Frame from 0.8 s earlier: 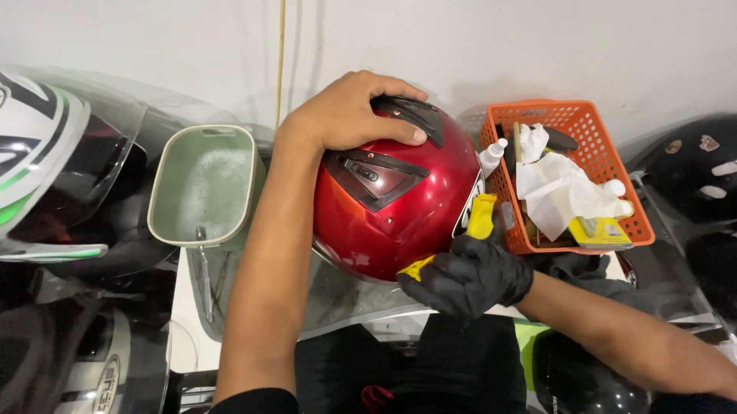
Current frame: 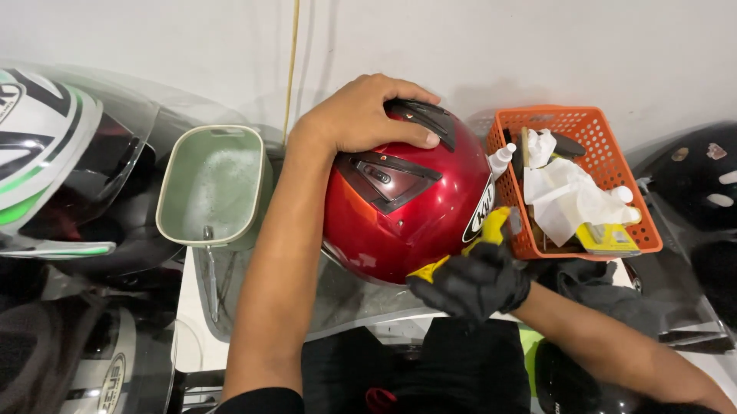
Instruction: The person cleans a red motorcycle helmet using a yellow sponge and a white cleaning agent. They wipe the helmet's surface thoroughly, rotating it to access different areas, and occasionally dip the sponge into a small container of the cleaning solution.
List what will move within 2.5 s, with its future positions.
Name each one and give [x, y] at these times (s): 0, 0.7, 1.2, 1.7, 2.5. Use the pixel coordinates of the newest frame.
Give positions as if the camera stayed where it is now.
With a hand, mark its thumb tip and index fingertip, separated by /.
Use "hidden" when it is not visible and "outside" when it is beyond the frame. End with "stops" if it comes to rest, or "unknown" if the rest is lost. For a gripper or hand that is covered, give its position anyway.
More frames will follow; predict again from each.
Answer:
yellow sponge cloth: [466, 251] [467, 204] [445, 262] [438, 249] [440, 231]
right hand: [429, 282]/[416, 278] [465, 188]/[457, 182] [420, 270]/[405, 255] [386, 290]/[398, 256] [374, 286]/[407, 226]

